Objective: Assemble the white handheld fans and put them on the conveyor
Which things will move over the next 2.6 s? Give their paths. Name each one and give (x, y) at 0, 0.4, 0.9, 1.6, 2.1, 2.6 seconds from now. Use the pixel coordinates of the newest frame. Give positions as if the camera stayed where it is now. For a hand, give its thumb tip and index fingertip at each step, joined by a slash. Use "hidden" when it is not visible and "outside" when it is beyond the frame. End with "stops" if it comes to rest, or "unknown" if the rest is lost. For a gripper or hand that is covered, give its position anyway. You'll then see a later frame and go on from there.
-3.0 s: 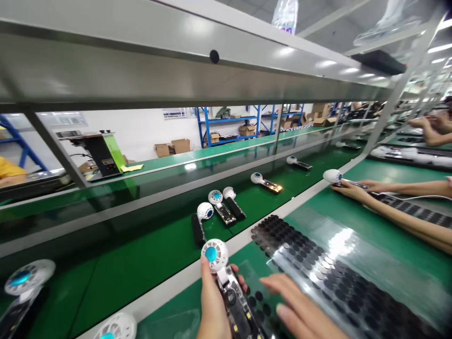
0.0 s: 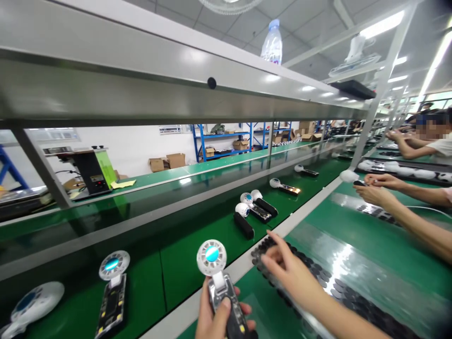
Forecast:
white handheld fan: (222, 290) (190, 248) (204, 236) stops
white handheld fan: (255, 207) (257, 203) (253, 222) (227, 325) (229, 336) outside
left hand: (222, 286)/(210, 274) (196, 245)/(190, 238) (220, 236)/(208, 226) (210, 291)/(240, 312) (210, 289)/(238, 309) (214, 288)/(234, 295)
right hand: (263, 258)/(265, 235) (260, 213)/(262, 208) (259, 245)/(261, 243) outside outside outside

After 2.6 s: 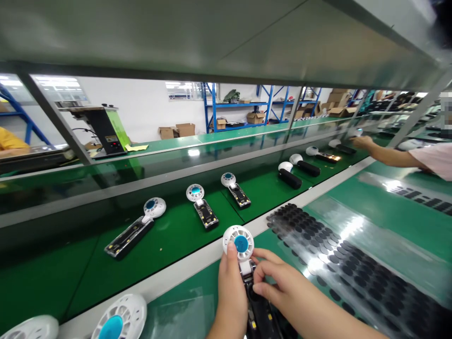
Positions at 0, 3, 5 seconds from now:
white handheld fan: (249, 281) (262, 177) (262, 177)
white handheld fan: (288, 175) (237, 272) (239, 269)
left hand: (230, 240)/(247, 248) (217, 232)/(229, 242) (223, 237)/(219, 230)
right hand: (256, 288)/(259, 293) (264, 285)/(250, 284) (257, 317)/(248, 252)

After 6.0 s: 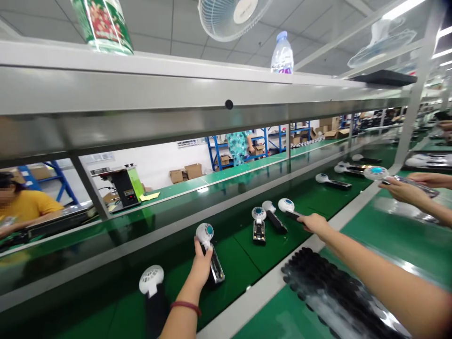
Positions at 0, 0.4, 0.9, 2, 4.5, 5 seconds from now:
white handheld fan: (210, 252) (267, 216) stops
white handheld fan: (295, 214) (267, 310) outside outside (215, 265) (214, 264)
white handheld fan: (259, 225) (259, 225) (259, 225) (259, 225) hidden (266, 262)
left hand: (211, 244)/(197, 235) (247, 269)/(262, 274) (238, 301)/(272, 334) (252, 309)/(259, 316) (216, 262)/(211, 253) (238, 251)/(248, 248)
right hand: (296, 215)/(299, 215) outside/(287, 308) outside outside unknown

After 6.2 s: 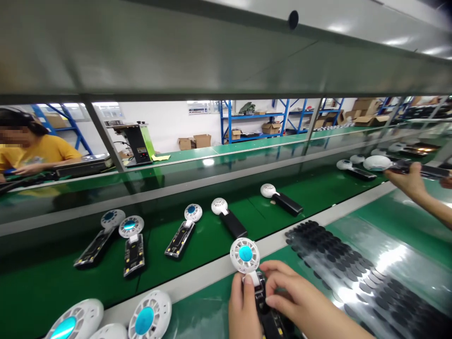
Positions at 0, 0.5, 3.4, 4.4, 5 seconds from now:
white handheld fan: (256, 284) (257, 283) (286, 274) (273, 195) (273, 195)
white handheld fan: (184, 231) (184, 231) (320, 235) (254, 284) (255, 284)
left hand: (247, 274)/(251, 270) (250, 277)/(253, 273) (282, 289)/(266, 265) (235, 249)/(257, 268) unknown
right hand: (273, 296)/(273, 301) (268, 300)/(269, 306) (312, 257)/(318, 268) (278, 294)/(263, 291) (278, 288)/(279, 293)

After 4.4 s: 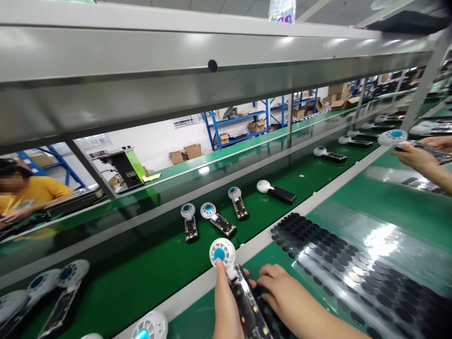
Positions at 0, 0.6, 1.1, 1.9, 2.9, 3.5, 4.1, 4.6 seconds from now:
white handheld fan: (237, 287) (238, 286) (239, 286) (237, 285) hidden (221, 237) (192, 224) (192, 224)
white handheld fan: (218, 219) (218, 219) (218, 219) (218, 219) (254, 196) (258, 204) (215, 273) (219, 286)
right hand: (268, 291)/(255, 291) (266, 285)/(266, 290) (252, 284)/(248, 292) (254, 290)/(242, 288) (264, 202)/(266, 197) (267, 215)/(267, 215) (257, 280)/(249, 279) (259, 286)/(259, 288)

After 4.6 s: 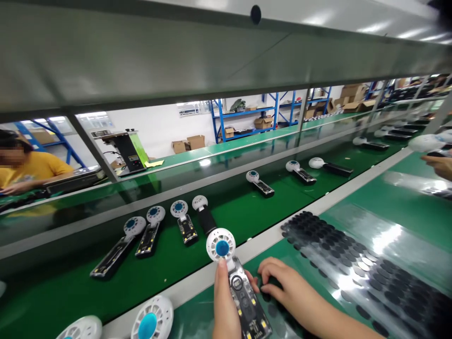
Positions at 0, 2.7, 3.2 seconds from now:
white handheld fan: (237, 282) (200, 249) (161, 235)
white handheld fan: (259, 183) (283, 177) (274, 225)
left hand: (223, 257)/(247, 276) (201, 246)/(191, 240) (176, 224)/(162, 213)
right hand: (267, 283)/(268, 286) (286, 175)/(287, 175) (284, 244)/(277, 226)

